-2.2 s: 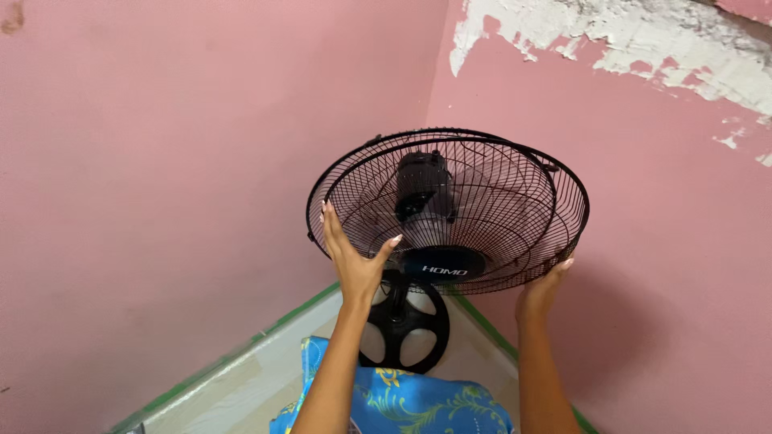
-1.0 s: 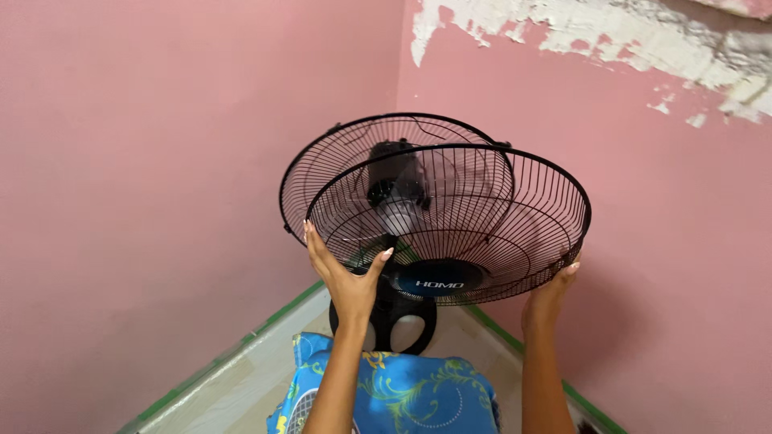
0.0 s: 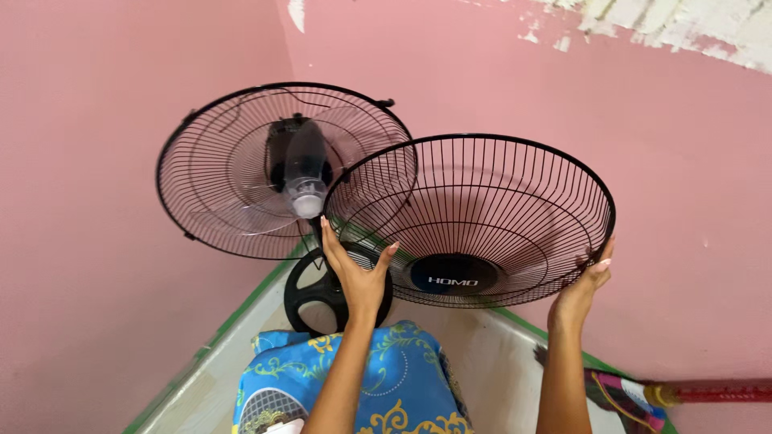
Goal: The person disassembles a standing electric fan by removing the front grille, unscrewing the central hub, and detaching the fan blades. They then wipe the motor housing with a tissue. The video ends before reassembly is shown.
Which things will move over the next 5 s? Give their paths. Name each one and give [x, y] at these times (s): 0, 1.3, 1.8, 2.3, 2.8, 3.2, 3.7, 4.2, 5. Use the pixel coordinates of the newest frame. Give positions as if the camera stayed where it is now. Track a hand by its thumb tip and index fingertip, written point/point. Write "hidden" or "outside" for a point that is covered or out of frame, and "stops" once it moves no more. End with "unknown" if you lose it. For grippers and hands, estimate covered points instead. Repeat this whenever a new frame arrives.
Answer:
black wire front fan grille: [466, 224] [482, 277] [474, 281] [462, 283] [471, 288] [471, 289] [469, 286] stops
left hand: [398, 247]/[322, 221] [416, 267]/[375, 250] [398, 264]/[375, 257] [401, 259]/[399, 257] [411, 260]/[413, 259] [410, 261]/[413, 262] [405, 266]/[403, 264] [443, 268]/[436, 254] [435, 273]/[430, 264]
right hand: [607, 264]/[614, 238] [613, 301]/[599, 310] [593, 292]/[585, 308] [537, 274]/[541, 294] [514, 272]/[523, 292] [505, 268]/[515, 285] [508, 265]/[516, 265] [513, 269]/[521, 267] [516, 268]/[529, 271]

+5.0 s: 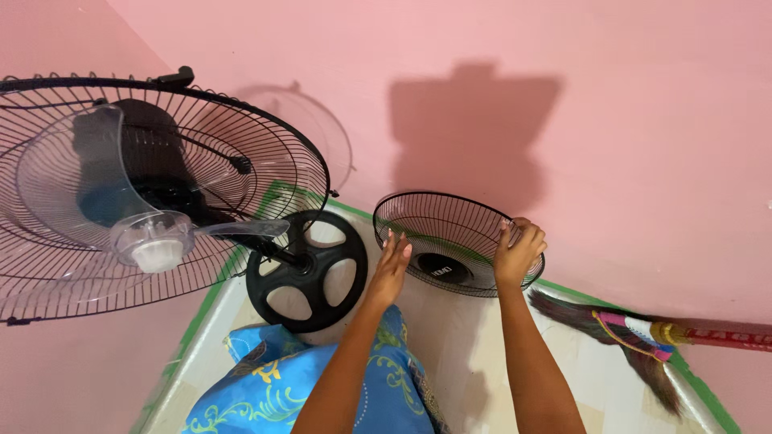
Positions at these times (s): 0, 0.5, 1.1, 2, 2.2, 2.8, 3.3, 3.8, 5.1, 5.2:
clear plastic fan blades: [152, 235] [152, 235] [152, 235] [152, 235] [152, 235] [152, 235] [152, 235] [180, 220] stops
white hub cap nut: [158, 254] [158, 254] [158, 254] [158, 254] [158, 254] [158, 254] [167, 248] [172, 246] [179, 243] [178, 243]
left hand: [408, 250]/[404, 235] [410, 262]/[402, 245] [370, 266]/[360, 249] [239, 292]/[222, 276] [203, 299]/[187, 284] [133, 296]/[106, 273] [142, 257]/[112, 231] [156, 255]/[131, 237] [153, 260]/[146, 255] [159, 262]/[149, 257]
right hand: [503, 222]/[518, 221] [505, 224]/[520, 224] [450, 222]/[461, 218] [296, 253]/[309, 232] [257, 257]/[269, 240] [213, 224]/[233, 240] [199, 225]/[214, 247] [196, 223]/[200, 243] [195, 226]/[209, 245] [192, 227]/[210, 245]

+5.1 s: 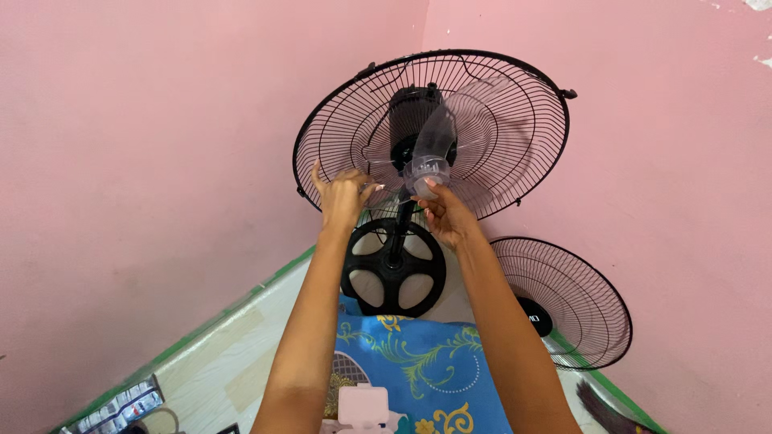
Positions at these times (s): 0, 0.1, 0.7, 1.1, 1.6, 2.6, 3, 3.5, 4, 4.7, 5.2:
left hand: [378, 188]/[372, 183] [381, 192]/[372, 185] [411, 209]/[398, 188] [402, 198]/[402, 194] [384, 171]/[388, 178] [372, 168]/[385, 167] [376, 182]/[380, 176] [366, 191]/[347, 203] [387, 164]/[378, 152] [389, 154]/[387, 157] [390, 153]/[389, 158]
right hand: [429, 181]/[417, 198] [427, 181]/[417, 198] [414, 187]/[427, 195] [412, 193]/[438, 197] [415, 182]/[424, 200] [453, 190]/[447, 201] [448, 178]/[461, 152] [427, 180]/[432, 140] [413, 186]/[422, 150] [403, 188]/[429, 196] [405, 190]/[432, 199]

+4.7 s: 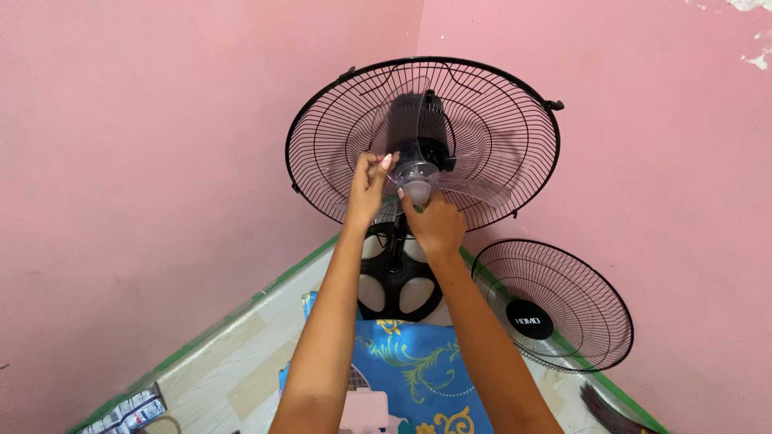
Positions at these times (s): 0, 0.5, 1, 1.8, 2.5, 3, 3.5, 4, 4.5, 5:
right hand: [400, 193]/[426, 201] [402, 195]/[430, 205] [408, 196]/[427, 212] [434, 195]/[400, 208] [418, 198]/[452, 191] [418, 185]/[429, 194] [441, 191]/[414, 193] [415, 200]/[439, 205] [404, 193]/[434, 185] [408, 189]/[435, 192]

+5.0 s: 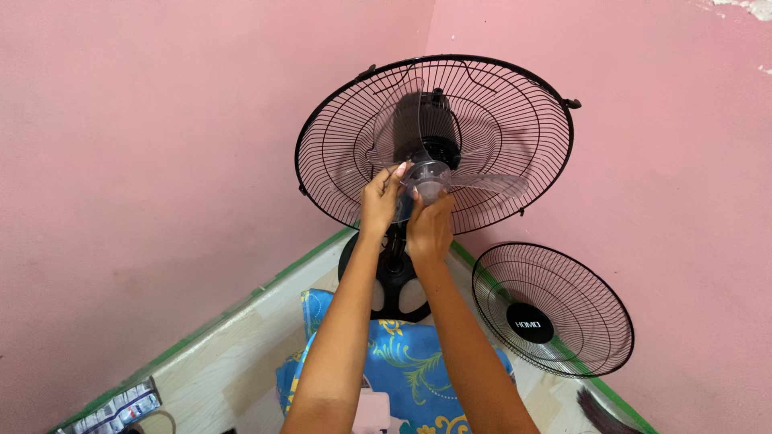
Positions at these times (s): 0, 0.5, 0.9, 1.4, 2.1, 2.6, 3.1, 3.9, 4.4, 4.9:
right hand: [416, 191]/[442, 194] [428, 183]/[438, 194] [440, 184]/[421, 195] [445, 193]/[423, 187] [410, 201]/[447, 188] [414, 196]/[440, 193] [418, 188]/[435, 196] [444, 192]/[421, 192] [420, 201]/[442, 206] [410, 195]/[440, 187]

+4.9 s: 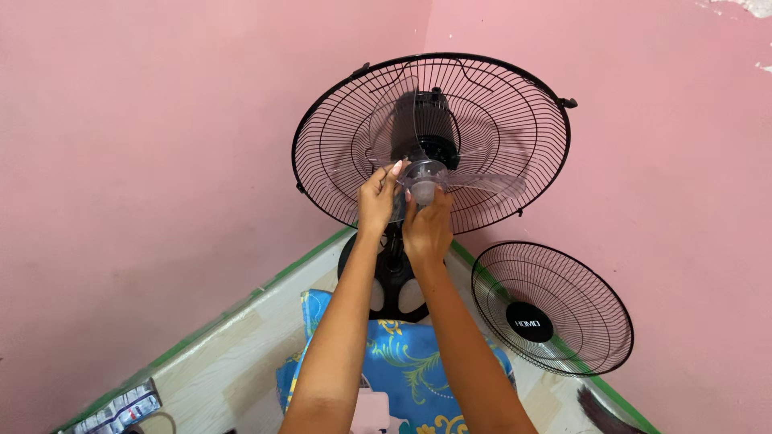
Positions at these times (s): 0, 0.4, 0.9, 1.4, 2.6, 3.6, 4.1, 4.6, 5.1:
right hand: [408, 194]/[439, 187] [412, 188]/[438, 196] [427, 185]/[434, 201] [443, 189]/[423, 194] [411, 195]/[438, 195] [441, 188]/[425, 194] [448, 194]/[423, 199] [410, 197]/[452, 193] [421, 184]/[440, 195]

